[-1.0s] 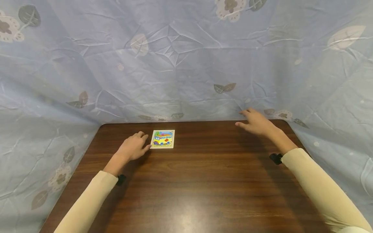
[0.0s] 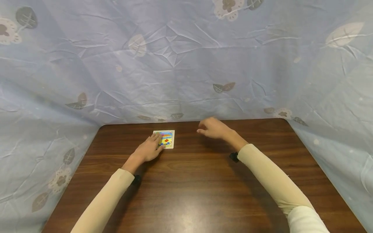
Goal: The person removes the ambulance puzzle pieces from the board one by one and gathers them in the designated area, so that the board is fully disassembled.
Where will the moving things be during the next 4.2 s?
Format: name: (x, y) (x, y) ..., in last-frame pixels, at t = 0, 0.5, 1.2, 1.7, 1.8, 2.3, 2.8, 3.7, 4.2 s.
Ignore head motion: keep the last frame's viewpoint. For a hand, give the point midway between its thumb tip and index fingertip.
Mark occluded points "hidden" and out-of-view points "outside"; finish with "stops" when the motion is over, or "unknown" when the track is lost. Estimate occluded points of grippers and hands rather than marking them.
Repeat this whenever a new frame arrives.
right hand: (197, 130) (181, 134) (173, 135) (172, 136) stops

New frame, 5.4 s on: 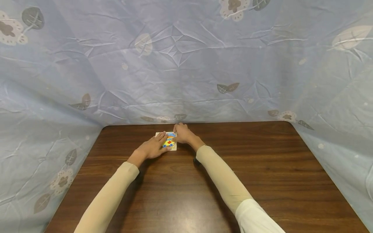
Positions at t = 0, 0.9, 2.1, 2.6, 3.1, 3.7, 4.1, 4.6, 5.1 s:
blue and orange corner puzzle piece: (172, 135) (172, 133) (188, 129) (201, 129) (216, 132) (228, 134) (232, 135) stops
right hand: (173, 137) (173, 132) (190, 126) (203, 127) (218, 130) (230, 131) (234, 133) stops

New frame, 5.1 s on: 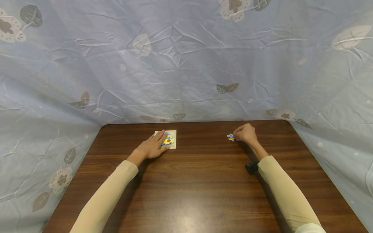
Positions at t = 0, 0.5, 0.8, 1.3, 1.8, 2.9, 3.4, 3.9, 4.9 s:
right hand: (233, 134) (232, 133) (220, 127) (198, 126) (182, 127) (168, 135) stops

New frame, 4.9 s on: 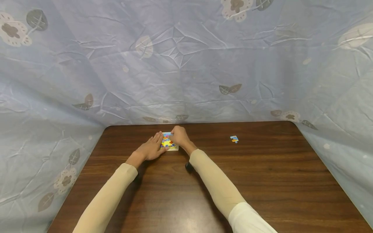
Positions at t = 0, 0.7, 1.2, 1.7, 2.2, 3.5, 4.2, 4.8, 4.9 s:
blue and red edge puzzle piece: (167, 135) (166, 136) (170, 131) (189, 124) (205, 127) (222, 138) stops
right hand: (171, 138) (170, 137) (171, 133) (189, 124) (207, 125) (224, 136) stops

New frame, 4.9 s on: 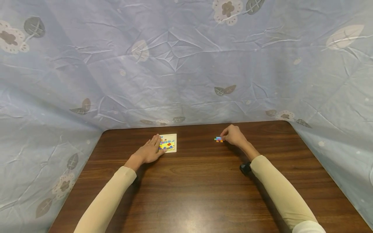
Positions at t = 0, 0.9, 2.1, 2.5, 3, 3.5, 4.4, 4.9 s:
green corner puzzle piece: (161, 138) (161, 138) (161, 138) (161, 138) (161, 138) (161, 138) (159, 136) (163, 129)
right hand: (220, 137) (194, 130) (164, 137) (161, 137) (162, 139) (162, 139) (161, 137) (164, 129)

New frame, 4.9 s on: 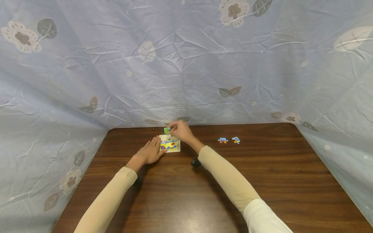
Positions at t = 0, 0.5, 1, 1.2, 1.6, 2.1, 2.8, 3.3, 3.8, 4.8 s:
green corner puzzle piece: (167, 131) (175, 131) (193, 131) (197, 132) (202, 134) (207, 137) (211, 138) stops
right hand: (168, 130) (176, 130) (193, 129) (198, 130) (203, 133) (208, 134) (212, 136) (211, 138) (211, 139) (195, 132)

